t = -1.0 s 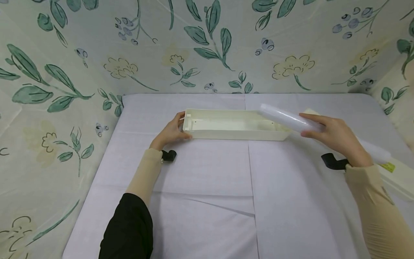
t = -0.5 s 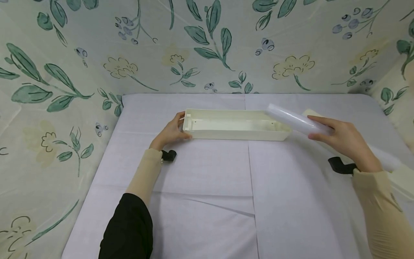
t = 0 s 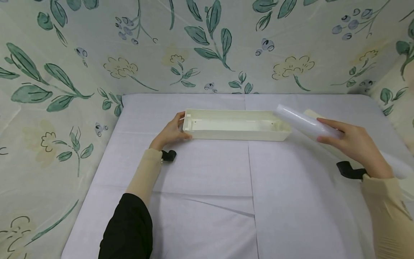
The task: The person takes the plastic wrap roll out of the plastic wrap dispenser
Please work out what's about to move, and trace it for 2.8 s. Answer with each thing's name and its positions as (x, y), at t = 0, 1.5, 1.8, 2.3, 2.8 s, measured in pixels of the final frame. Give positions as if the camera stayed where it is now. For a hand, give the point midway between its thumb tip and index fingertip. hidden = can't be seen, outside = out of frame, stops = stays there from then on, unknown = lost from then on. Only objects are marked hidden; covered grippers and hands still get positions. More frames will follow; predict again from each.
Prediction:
plastic wrap roll: (343, 141) (355, 152) (348, 156) (344, 159) (339, 162)
right hand: (323, 129) (344, 141) (342, 147) (337, 151) (332, 154)

